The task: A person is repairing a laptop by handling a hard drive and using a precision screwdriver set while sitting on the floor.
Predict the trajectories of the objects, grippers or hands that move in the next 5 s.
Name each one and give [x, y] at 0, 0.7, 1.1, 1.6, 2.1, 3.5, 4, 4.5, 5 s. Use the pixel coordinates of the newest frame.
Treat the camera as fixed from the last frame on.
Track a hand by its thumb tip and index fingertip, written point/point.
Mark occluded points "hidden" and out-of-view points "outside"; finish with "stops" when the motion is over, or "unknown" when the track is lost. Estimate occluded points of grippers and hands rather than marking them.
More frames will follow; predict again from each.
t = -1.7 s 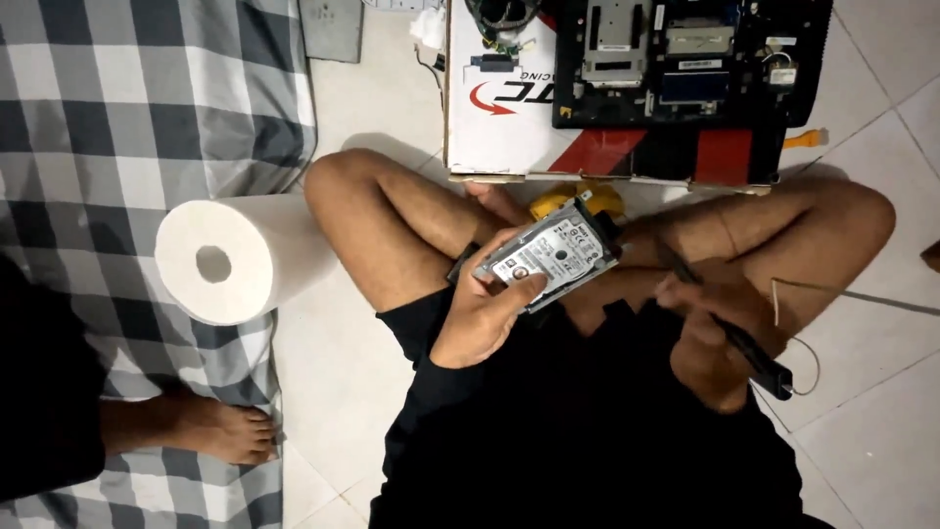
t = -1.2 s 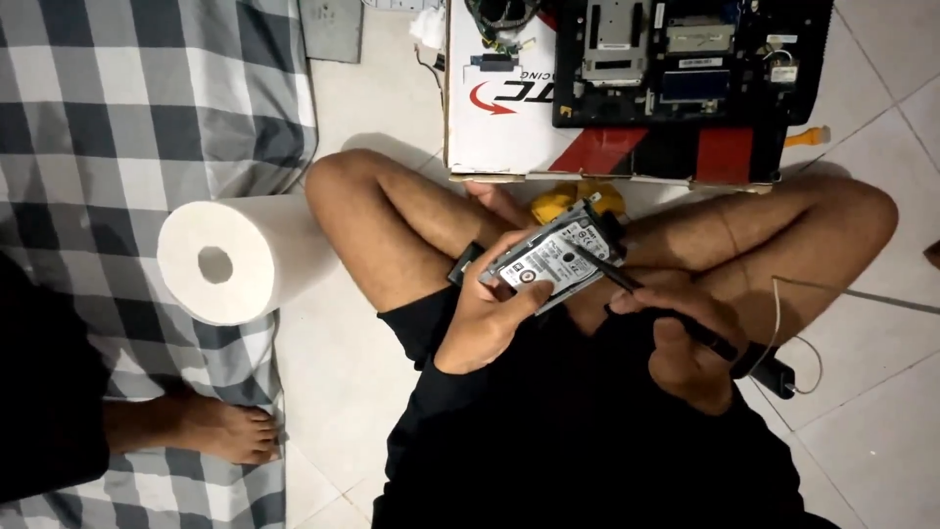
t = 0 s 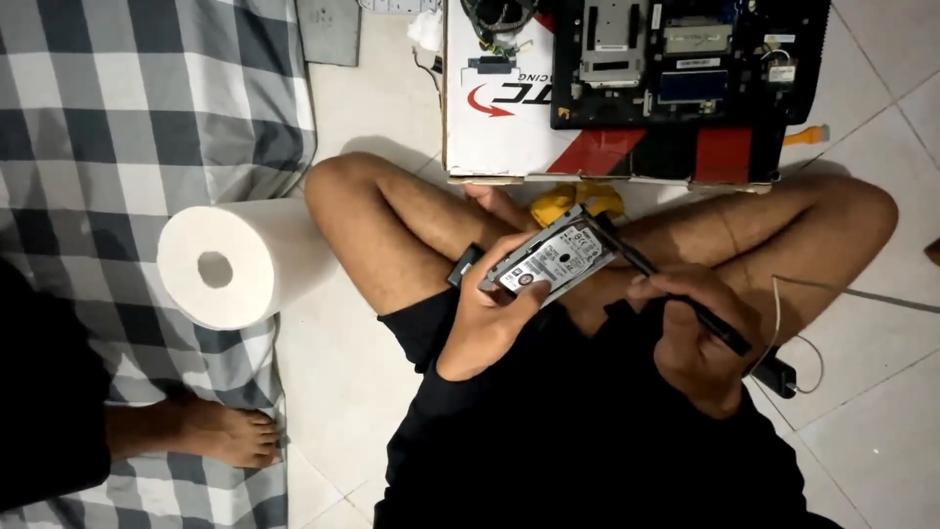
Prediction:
silver laptop hard drive: [551, 259] [547, 260] [517, 196] [487, 181] [485, 180] [502, 152] stops
black precision screwdriver: [673, 289] [668, 292] [590, 155] [523, 95] [510, 91] [564, 222] [536, 250] [559, 272] [443, 263]
dark screwdriver bit case: [466, 266] [466, 266] [466, 266] [466, 266] [466, 266] [466, 266] [466, 266] [466, 266] [503, 274]
left hand: [555, 286]/[552, 237] [548, 284]/[550, 237] [514, 205]/[518, 190] [476, 193]/[483, 182] [476, 188]/[483, 179] [511, 204]/[515, 202] [528, 256]/[541, 236] [560, 281]/[582, 279] [461, 253]/[458, 262]
right hand: [672, 293]/[649, 280] [657, 288]/[643, 276] [570, 157]/[564, 148] [503, 126]/[497, 113] [502, 121]/[487, 112] [582, 229]/[564, 215] [579, 253]/[576, 245] [569, 273]/[555, 278] [573, 231]/[562, 260]

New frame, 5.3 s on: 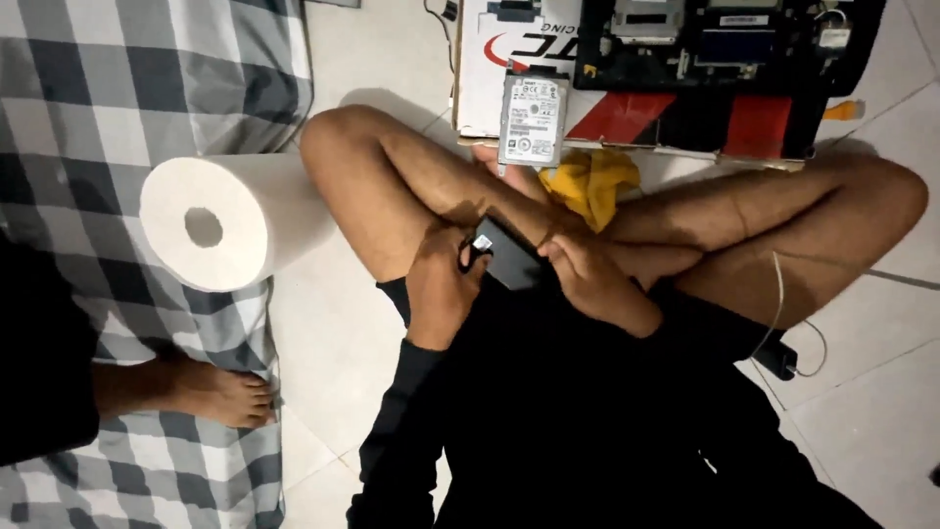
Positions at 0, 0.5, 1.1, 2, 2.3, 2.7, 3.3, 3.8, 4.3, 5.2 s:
black precision screwdriver: [466, 257] [501, 261] [490, 265] [453, 285] [444, 291] [415, 299] [366, 337] [384, 301] [379, 300] [409, 305]
dark screwdriver bit case: [511, 257] [516, 265] [505, 266] [513, 257] [437, 277] [406, 334] [372, 387] [387, 386] [386, 384] [415, 381]
left hand: [491, 257]/[463, 267] [527, 262]/[493, 281] [552, 269]/[498, 285] [551, 266]/[512, 280] [488, 274]/[451, 309] [450, 285]/[428, 317] [382, 299]/[398, 320] [402, 277]/[400, 267] [397, 280]/[396, 267] [442, 293]/[438, 274]
right hand: [552, 243]/[549, 263] [557, 254]/[559, 276] [555, 259]/[596, 273] [599, 213]/[608, 214] [447, 240]/[505, 238] [419, 245]/[470, 241] [454, 253]/[437, 253] [408, 295]/[400, 288] [408, 288]/[405, 286] [507, 321]/[499, 260]

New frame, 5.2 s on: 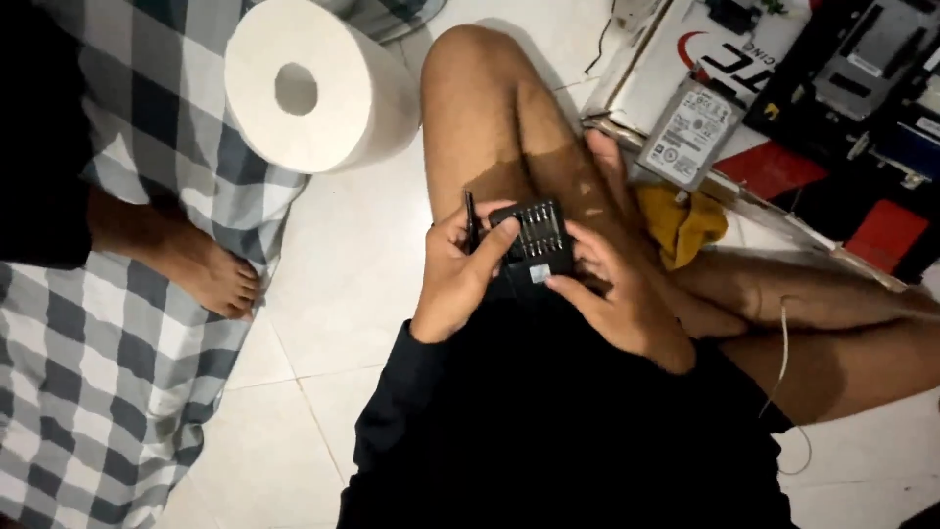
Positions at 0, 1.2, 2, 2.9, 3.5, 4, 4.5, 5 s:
dark screwdriver bit case: [533, 253] [580, 357] [584, 357] [586, 342] [591, 334] [593, 334] [601, 336] [597, 341]
left hand: [512, 222]/[512, 205] [519, 290]/[573, 297] [527, 284]/[642, 322] [539, 286]/[637, 301] [539, 277]/[633, 301] [539, 282]/[636, 305] [555, 291]/[641, 305] [567, 296]/[632, 302]
right hand: [547, 283]/[561, 223] [598, 431]/[630, 347] [593, 429]/[627, 342] [606, 400]/[628, 360] [614, 360]/[624, 330] [612, 363]/[624, 333] [607, 356]/[622, 318] [615, 337]/[627, 299]

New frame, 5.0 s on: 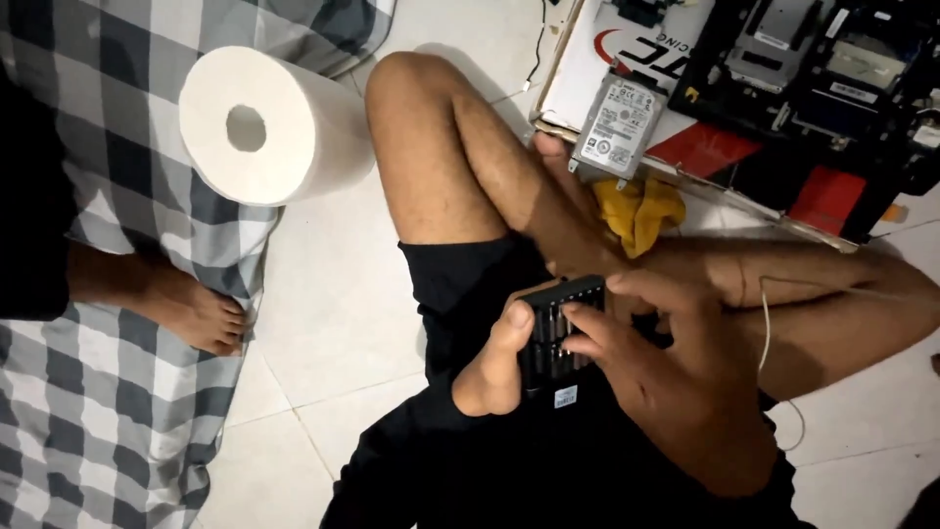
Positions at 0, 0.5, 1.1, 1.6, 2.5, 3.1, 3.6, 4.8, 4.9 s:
dark screwdriver bit case: [558, 350] [555, 351] [555, 349] [546, 328] [560, 269] [559, 267] [564, 267] [559, 311] [557, 303]
left hand: [520, 310]/[590, 303] [520, 305]/[568, 312] [517, 293]/[566, 291] [501, 257]/[577, 286] [510, 189]/[575, 213] [507, 185]/[575, 211] [515, 185]/[578, 208] [539, 256]/[584, 277] [529, 245]/[568, 266]
right hand: [575, 344]/[576, 308] [554, 319]/[551, 304] [570, 332]/[570, 299] [686, 226]/[679, 247] [643, 142]/[641, 130] [642, 143]/[632, 132] [641, 139]/[630, 136] [617, 289]/[613, 291] [601, 290]/[597, 293]

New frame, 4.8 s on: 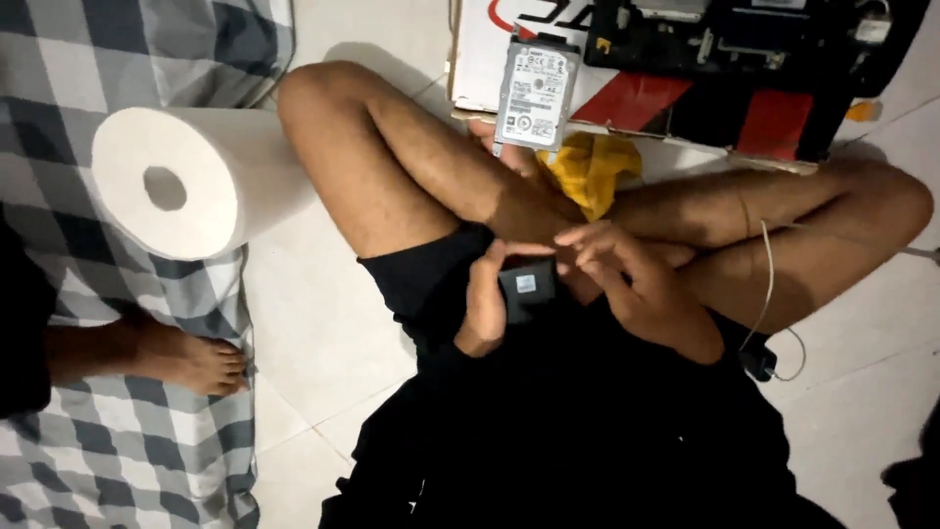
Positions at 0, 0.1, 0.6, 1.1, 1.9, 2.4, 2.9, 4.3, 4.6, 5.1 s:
silver laptop hard drive: [536, 94] [536, 94] [536, 94] [536, 94] hidden hidden hidden [577, 157] [582, 139] [704, 161]
black precision screwdriver: hidden hidden hidden hidden hidden [462, 272] [499, 257] hidden hidden outside
dark screwdriver bit case: [529, 291] [526, 284] [527, 276] [499, 244] [488, 242] stops
left hand: [501, 239]/[552, 252] [489, 230]/[535, 244] [505, 228]/[506, 219] [495, 248]/[498, 255] [485, 263]/[495, 254] [483, 270]/[489, 255] [504, 279]/[508, 273] [548, 179]/[543, 174] [546, 155]/[549, 115] [616, 213]/[761, 116]
right hand: [580, 261]/[577, 263] [568, 263]/[565, 266] [543, 241]/[534, 242] [517, 234]/[512, 230] [553, 203]/[538, 201] [533, 212]/[539, 213] [555, 247]/[556, 245] [860, 243]/[822, 266] [806, 216]/[779, 197] [820, 175]/[856, 161]

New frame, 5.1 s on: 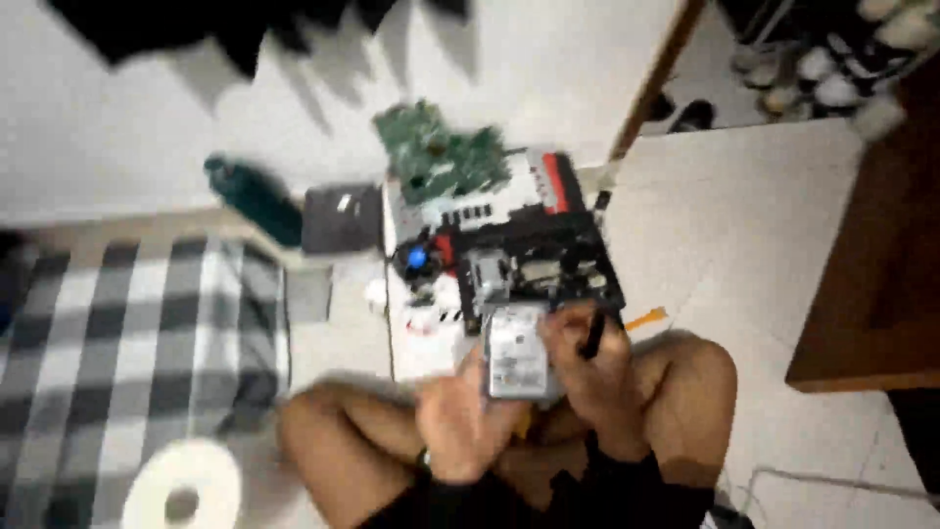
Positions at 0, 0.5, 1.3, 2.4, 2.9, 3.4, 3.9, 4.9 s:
silver laptop hard drive: [517, 353] [465, 373] [474, 378] [478, 389] [479, 395] [460, 379] [471, 418] [500, 426]
black precision screwdriver: [593, 335] [598, 362] [546, 392] [561, 402] [564, 403] [562, 418] [546, 438] hidden
left hand: [464, 382]/[506, 327] [402, 351]/[465, 315] [422, 358]/[480, 310] [433, 381]/[486, 321] [438, 384]/[489, 324] [471, 406]/[465, 339] [483, 449]/[475, 372] [501, 429]/[494, 395]
right hand: [546, 340]/[553, 330] [649, 324]/[609, 357] [557, 407]/[538, 381] [575, 402]/[551, 386] [575, 413]/[552, 392] [561, 437]/[537, 408] [559, 443]/[540, 447] [478, 367]/[477, 364]

